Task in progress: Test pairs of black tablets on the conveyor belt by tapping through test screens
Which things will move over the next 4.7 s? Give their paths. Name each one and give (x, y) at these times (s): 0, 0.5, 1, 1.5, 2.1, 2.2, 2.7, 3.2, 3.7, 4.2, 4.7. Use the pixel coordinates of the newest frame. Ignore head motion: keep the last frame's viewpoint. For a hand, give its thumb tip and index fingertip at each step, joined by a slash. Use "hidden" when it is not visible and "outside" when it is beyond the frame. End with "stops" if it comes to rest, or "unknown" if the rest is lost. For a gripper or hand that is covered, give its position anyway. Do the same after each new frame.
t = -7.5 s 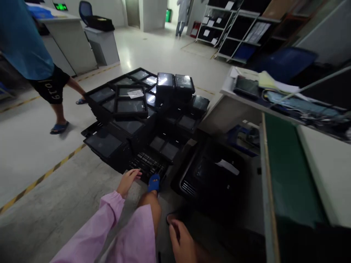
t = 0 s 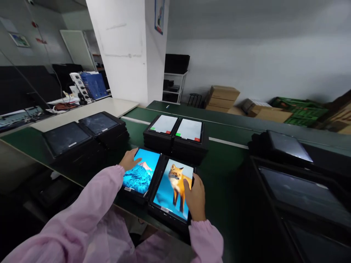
left hand: (143, 157)/(139, 148) (140, 152)/(141, 147) (123, 183)/(126, 166) (130, 170)/(131, 160) (130, 166)/(132, 161) (129, 166)/(132, 161) (127, 167)/(130, 162) (142, 188)/(148, 178) (141, 185)/(148, 176) (144, 180)/(149, 172) (143, 147)/(146, 144)
right hand: (187, 180)/(191, 173) (191, 179)/(193, 174) (182, 212)/(192, 194) (182, 194)/(194, 183) (181, 189)/(193, 182) (180, 189)/(192, 182) (183, 192)/(194, 187) (184, 202)/(186, 198) (192, 198)/(196, 196) (189, 200)/(191, 195) (161, 204)/(161, 194)

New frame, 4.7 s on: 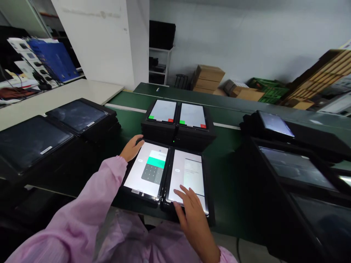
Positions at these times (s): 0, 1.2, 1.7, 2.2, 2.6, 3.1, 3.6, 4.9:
left hand: (143, 141)/(145, 137) (141, 138)/(142, 139) (140, 138)/(141, 140) (139, 137)/(140, 138) (138, 137)/(140, 138) (139, 136)/(138, 132) (175, 183)/(185, 179) (147, 173)/(153, 166)
right hand: (179, 204)/(176, 192) (210, 191)/(210, 184) (209, 189)/(209, 185) (198, 181)/(200, 170) (198, 176)/(198, 167) (200, 182)/(201, 171) (201, 181)/(198, 171) (202, 181)/(201, 172)

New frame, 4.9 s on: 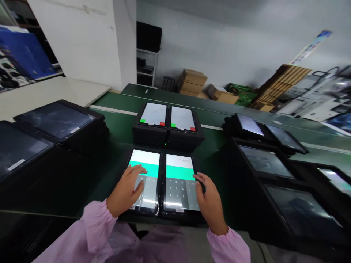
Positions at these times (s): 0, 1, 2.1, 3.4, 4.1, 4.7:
left hand: (142, 181)/(148, 172) (165, 206)/(171, 184) (185, 180)/(192, 174) (136, 176)/(145, 167) (141, 179)/(152, 171) (133, 180)/(144, 171)
right hand: (197, 183)/(195, 175) (199, 190)/(196, 181) (198, 177)/(195, 169) (195, 178)/(192, 171) (159, 177)/(153, 171) (164, 177)/(160, 170)

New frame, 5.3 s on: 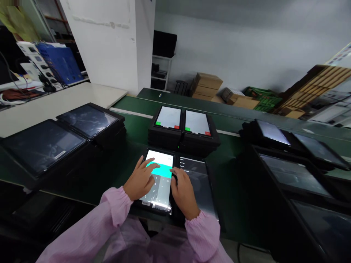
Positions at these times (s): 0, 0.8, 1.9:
left hand: (149, 177)/(160, 168) (136, 183)/(145, 172) (142, 158)/(144, 152)
right hand: (175, 178)/(170, 170) (170, 178)/(164, 171) (201, 171)/(198, 166)

